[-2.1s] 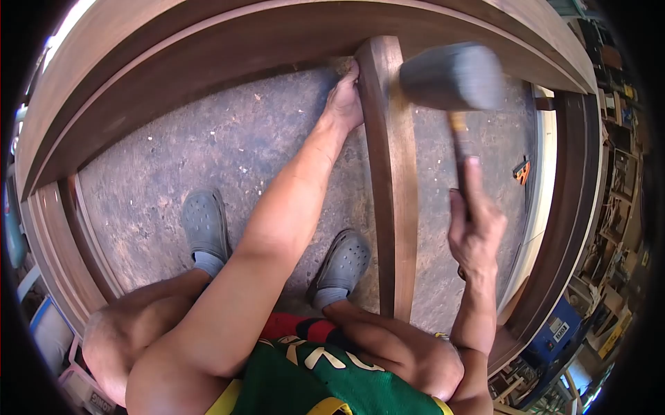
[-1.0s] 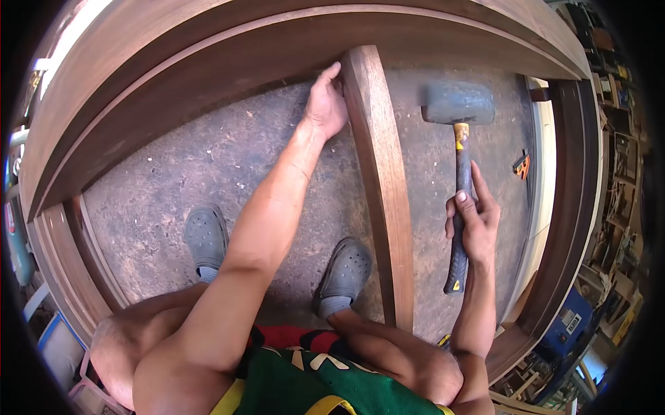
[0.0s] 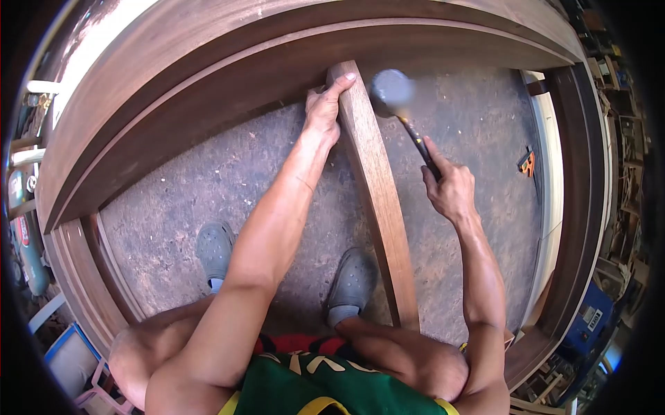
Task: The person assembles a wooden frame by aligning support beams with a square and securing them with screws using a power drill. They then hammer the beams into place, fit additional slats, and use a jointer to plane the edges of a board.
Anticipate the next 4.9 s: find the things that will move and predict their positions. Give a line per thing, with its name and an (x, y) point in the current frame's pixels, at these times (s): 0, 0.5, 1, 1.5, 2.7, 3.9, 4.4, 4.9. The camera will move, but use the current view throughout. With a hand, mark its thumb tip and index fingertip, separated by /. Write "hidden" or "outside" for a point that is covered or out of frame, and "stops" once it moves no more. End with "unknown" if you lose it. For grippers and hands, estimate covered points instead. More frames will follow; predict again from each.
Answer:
rubber mallet: (406, 122) (402, 129) (405, 138) (400, 146) (406, 152) (385, 172) (370, 163) (364, 167)
wooden support beam: (383, 205) (382, 204) (381, 204) (375, 206) (365, 210) (363, 207) (355, 217) (359, 206)
left hand: (349, 78)/(344, 79) (346, 77)/(343, 80) (349, 77)/(344, 80) (349, 77)/(348, 80) (344, 79)/(339, 74) (338, 75)/(339, 75) (337, 69)/(346, 77) (333, 72)/(337, 77)
right hand: (428, 170)/(426, 140) (422, 181)/(424, 149) (421, 190)/(422, 160) (423, 199)/(423, 169) (429, 206)/(429, 177) (407, 213)/(406, 191) (395, 200)/(392, 177) (385, 201)/(383, 179)

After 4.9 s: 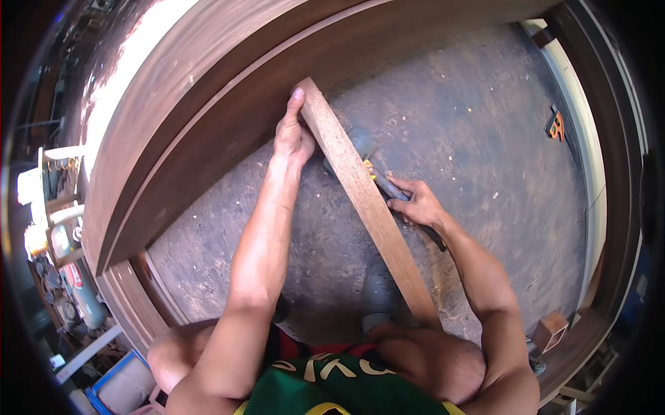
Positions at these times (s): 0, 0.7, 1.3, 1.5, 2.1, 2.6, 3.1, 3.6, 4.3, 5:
rubber mallet: (372, 171) (379, 169) (418, 171) (422, 179) stops
wooden support beam: (374, 212) (385, 209) (390, 291) (434, 316) stops
left hand: (296, 93)/(311, 92) (298, 91)/(309, 90) (296, 111)/(313, 116) (312, 182)/(302, 174) unknown
right hand: (391, 206)/(388, 182) (395, 207)/(391, 182) (450, 233)/(460, 206) (492, 321)/(513, 300) outside unknown

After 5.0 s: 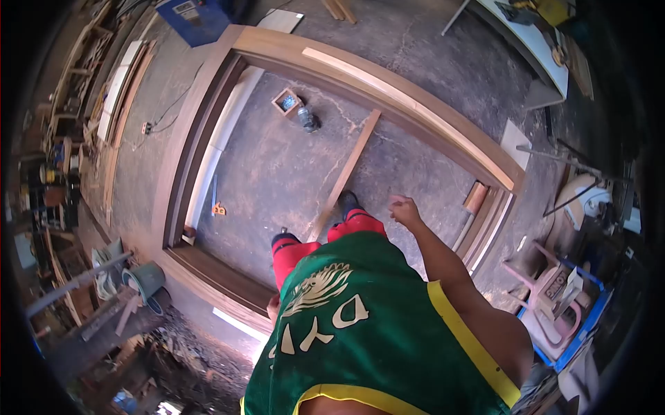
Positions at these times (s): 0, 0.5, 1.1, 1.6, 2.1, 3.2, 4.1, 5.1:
gray and yellow cordless drill: (308, 119) (308, 119) (308, 119) (305, 122) (290, 189) (193, 267) (194, 287) (193, 315)
silver screw: hidden hidden hidden hidden hidden (275, 269) (264, 346) (231, 374)
left hand: (276, 290)/(275, 290) (230, 189)/(229, 191) (282, 100)/(285, 101) (285, 106)/(284, 104) (286, 102)/(285, 101) (285, 274)/(288, 278) (264, 355)/(269, 353) (227, 372)/(229, 369)
right hand: (392, 209)/(390, 201) (376, 220)/(378, 215) (316, 143)/(323, 134) (303, 126)/(310, 120) (285, 184)/(293, 183) (184, 260)/(194, 270) (197, 287)/(201, 303) (196, 324)/(191, 332)

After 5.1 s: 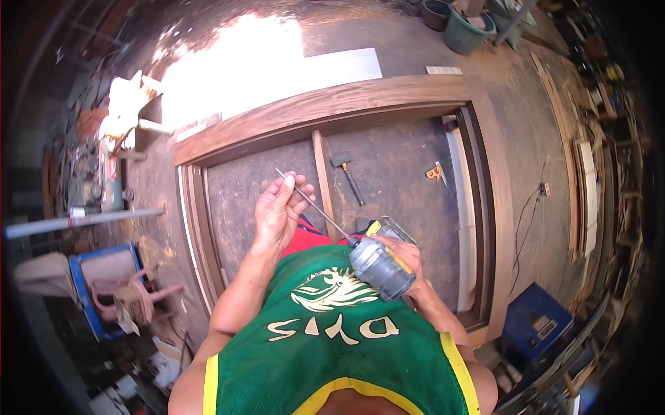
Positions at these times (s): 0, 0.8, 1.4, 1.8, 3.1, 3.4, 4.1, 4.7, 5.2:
wooden support beam: (327, 205) (327, 205) (325, 193) (325, 188) stops
gray and yellow cordless drill: (382, 257) (309, 200) (353, 179) (351, 169) (348, 167) stops
silver screw: (279, 173) (289, 134) (330, 150) (326, 144) (326, 143) (325, 142) (329, 145) (327, 144) hidden
left hand: (287, 180)/(290, 172) (282, 136)/(295, 143) (313, 138)/(321, 145) (315, 131)/(322, 136) stops
right hand: (370, 270)/(374, 240) (301, 207)/(302, 188) (350, 182)/(348, 175) (346, 171)/(343, 164) (343, 169)/(340, 161) (342, 169)/(339, 161) (341, 167)/(339, 161) stops

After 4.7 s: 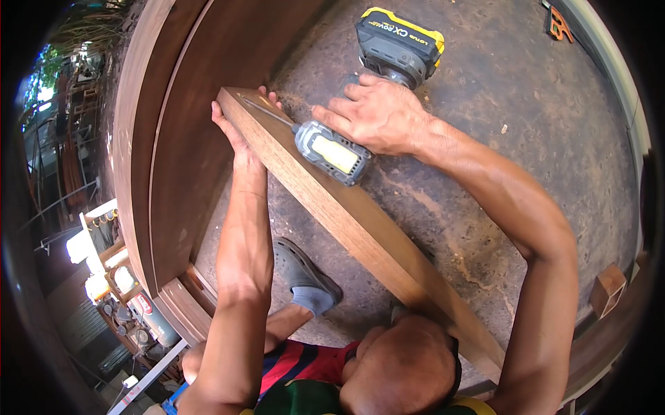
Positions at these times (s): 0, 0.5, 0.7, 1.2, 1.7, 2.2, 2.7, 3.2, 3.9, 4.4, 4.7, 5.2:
wooden support beam: (355, 226) (353, 222) (351, 222) (353, 224) (358, 226) (371, 233) (415, 278) (414, 284) (419, 290) (426, 284) (430, 282) (373, 247)
gray and yellow cordless drill: (368, 106) (360, 103) (357, 102) (360, 104) (361, 101) (437, 109) (564, 140) stops
small wooden screw box: (608, 289) (608, 289) (608, 289) (608, 289) (608, 289) (608, 289) (608, 289) (608, 289) (579, 290) (572, 289) stops
left hand: (211, 103)/(260, 90) (210, 103)/(257, 90) (209, 104)/(257, 90) (211, 104)/(259, 91) (211, 103)/(253, 89) (212, 103)/(252, 85) (218, 100)/(257, 87) (222, 96)/(249, 90) (227, 98)/(254, 92) (217, 103)/(245, 92) (216, 102)/(239, 95) (426, 224)/(425, 194)
right hand: (347, 128)/(321, 111) (338, 126)/(314, 108) (335, 124)/(313, 108) (337, 124)/(315, 106) (341, 124)/(311, 108) (419, 135)/(392, 115) (552, 140)/(565, 131) (616, 262)/(625, 270) (590, 304)/(589, 302) (572, 291)/(573, 291) (573, 289)/(573, 290) (576, 303)/(580, 304)

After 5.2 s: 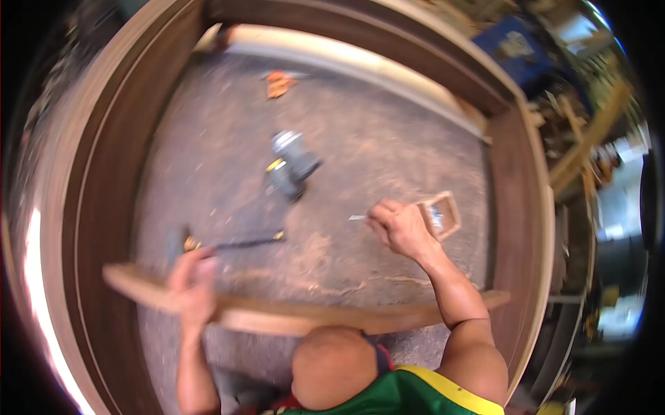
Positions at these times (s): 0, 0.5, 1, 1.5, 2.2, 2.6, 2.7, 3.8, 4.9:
wooden support beam: (306, 320) (306, 320) (306, 320) (306, 320) (306, 320) (306, 320) (306, 320) (306, 320) (205, 300)
gray and yellow cordless drill: (292, 166) (292, 166) (287, 241) (285, 267) (283, 269) (283, 265) (285, 259) (231, 232) (188, 231)
silver screw: (357, 218) (215, 267) (141, 268) (163, 252) (161, 257) (162, 251) (170, 237) (143, 256) (127, 262)
left hand: (204, 264)/(199, 254) (223, 278)/(222, 272) (145, 267)/(149, 260) (164, 254)/(170, 246) (163, 258)/(169, 248) (168, 253)/(180, 248) (174, 249)/(189, 243) (116, 290)/(119, 294) (105, 274)/(119, 263)
right hand: (377, 223)/(381, 220) (294, 209)/(299, 197) (275, 241)/(262, 229) (279, 279)/(258, 257) (276, 277)/(256, 258) (278, 275)/(258, 260) (279, 266)/(262, 253) (229, 246)/(208, 244) (189, 247)/(172, 250)

